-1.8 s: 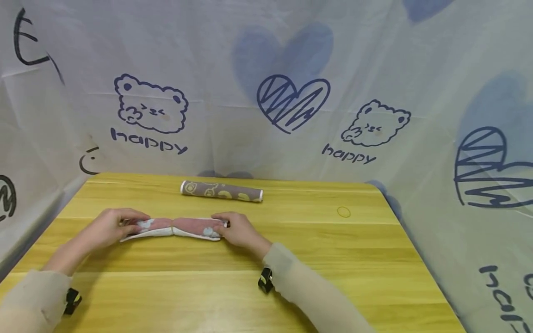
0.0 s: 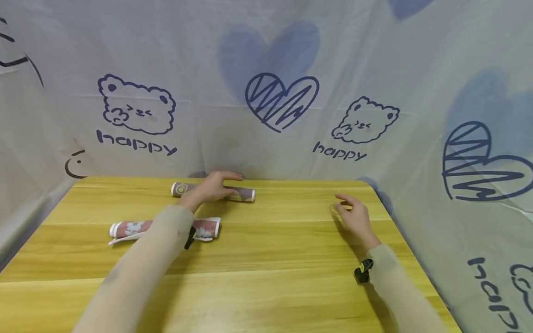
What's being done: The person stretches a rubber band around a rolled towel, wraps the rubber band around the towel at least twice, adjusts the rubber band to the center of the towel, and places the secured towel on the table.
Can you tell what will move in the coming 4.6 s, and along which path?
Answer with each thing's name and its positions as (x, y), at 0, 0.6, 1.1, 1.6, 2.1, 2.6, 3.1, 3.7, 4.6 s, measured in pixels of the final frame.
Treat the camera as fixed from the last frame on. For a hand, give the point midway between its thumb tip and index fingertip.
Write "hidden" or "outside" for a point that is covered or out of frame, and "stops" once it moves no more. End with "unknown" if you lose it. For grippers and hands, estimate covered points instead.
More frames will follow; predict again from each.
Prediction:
rolled gray towel with yellow pattern: (223, 193) (216, 192) (215, 192) (214, 193) (224, 191) (245, 192) (257, 202) (259, 199) (274, 204)
thin yellow rubber band: (336, 210) (336, 208) (333, 210) hidden hidden hidden hidden hidden (307, 188)
left hand: (240, 185) (240, 189) (238, 194) (238, 194) (244, 184) (260, 171) (271, 178) (267, 185) (283, 195)
right hand: (330, 198) (332, 204) (331, 208) (328, 208) (306, 202) (283, 190) (284, 189) (279, 194) (306, 183)

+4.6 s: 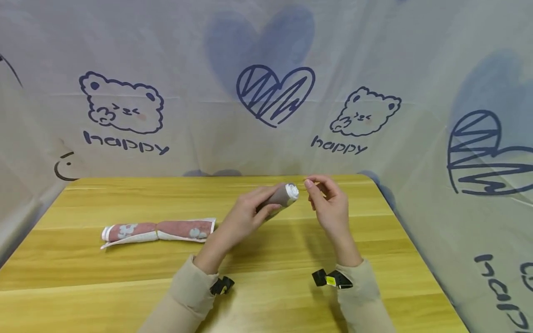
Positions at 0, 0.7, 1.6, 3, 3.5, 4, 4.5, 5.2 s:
rolled gray towel with yellow pattern: (264, 209) (269, 208) (263, 210) (256, 230) (258, 227) (258, 233) (257, 234) (277, 238)
thin yellow rubber band: (303, 188) (300, 191) (285, 196) (279, 202) (280, 205) hidden hidden hidden
right hand: (303, 181) (300, 183) (287, 198) (278, 206) (275, 211) (277, 205) (277, 196) (285, 189)

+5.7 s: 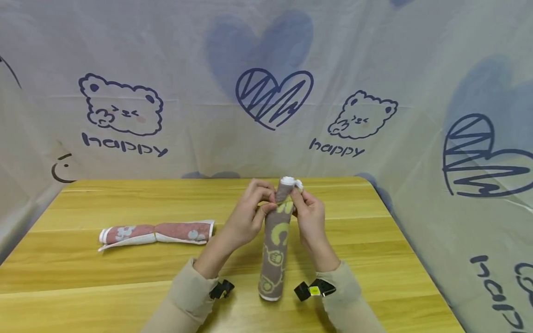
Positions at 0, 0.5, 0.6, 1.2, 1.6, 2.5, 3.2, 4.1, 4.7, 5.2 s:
rolled gray towel with yellow pattern: (277, 240) (267, 229) (265, 229) (243, 208) (246, 211) (246, 212) (256, 214) (255, 225) (264, 207) (251, 218)
thin yellow rubber band: hidden hidden hidden (270, 192) (262, 203) (263, 192) (273, 199) (283, 198) hidden hidden
left hand: (273, 202) (277, 193) (275, 192) (241, 172) (248, 176) (246, 174) (260, 184) (266, 189) (275, 203) (277, 222)
right hand: (285, 189) (284, 188) (284, 188) (283, 204) (274, 213) (288, 185) (288, 183) (297, 177) (282, 186) (276, 196)

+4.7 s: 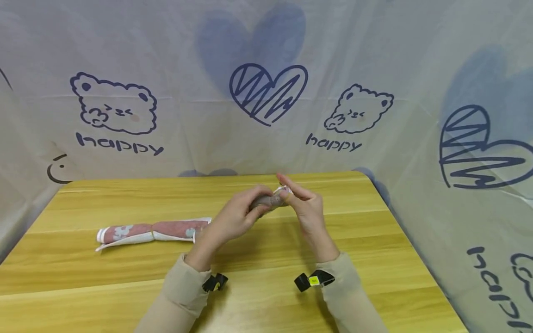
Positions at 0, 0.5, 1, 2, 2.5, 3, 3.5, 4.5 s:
rolled gray towel with yellow pattern: (260, 203) (247, 215) (252, 204) (251, 217) (251, 222) (258, 224) (257, 222) (259, 202)
thin yellow rubber band: hidden hidden hidden (261, 193) (266, 195) (271, 192) (266, 187) (271, 186)
left hand: (271, 200) (274, 219) (266, 202) (256, 186) (257, 186) (264, 188) (258, 184) (263, 188)
right hand: (278, 182) (273, 192) (268, 203) (261, 207) (271, 191) (274, 190) (274, 203) (285, 179)

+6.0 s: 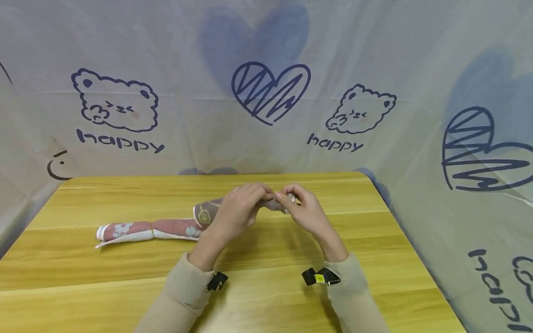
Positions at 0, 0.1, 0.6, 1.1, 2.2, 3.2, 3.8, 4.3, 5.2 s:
rolled gray towel with yellow pattern: (248, 205) (249, 206) (264, 196) (265, 197) (266, 215) (255, 218) (262, 230) (257, 225) (267, 231)
left hand: (268, 197) (268, 196) (265, 189) (266, 190) (269, 191) (266, 184) (257, 179) (243, 174) (255, 179)
right hand: (276, 194) (275, 194) (277, 186) (279, 184) (282, 183) (270, 188) (273, 189) (265, 193) (264, 189)

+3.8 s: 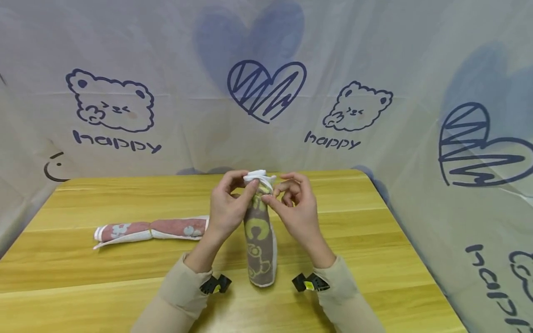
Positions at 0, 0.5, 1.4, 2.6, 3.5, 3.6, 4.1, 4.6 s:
rolled gray towel with yellow pattern: (259, 228) (254, 223) (264, 230) (265, 236) (281, 244) (283, 244) (261, 246) (253, 243)
thin yellow rubber band: (259, 194) (252, 190) (256, 192) (273, 199) (278, 206) (280, 210) (270, 208) (271, 202)
left hand: (254, 178) (240, 173) (251, 178) (267, 196) (271, 210) (271, 210) (261, 204) (264, 199)
right hand: (270, 188) (262, 192) (262, 188) (277, 191) (283, 193) (284, 192) (270, 188) (274, 185)

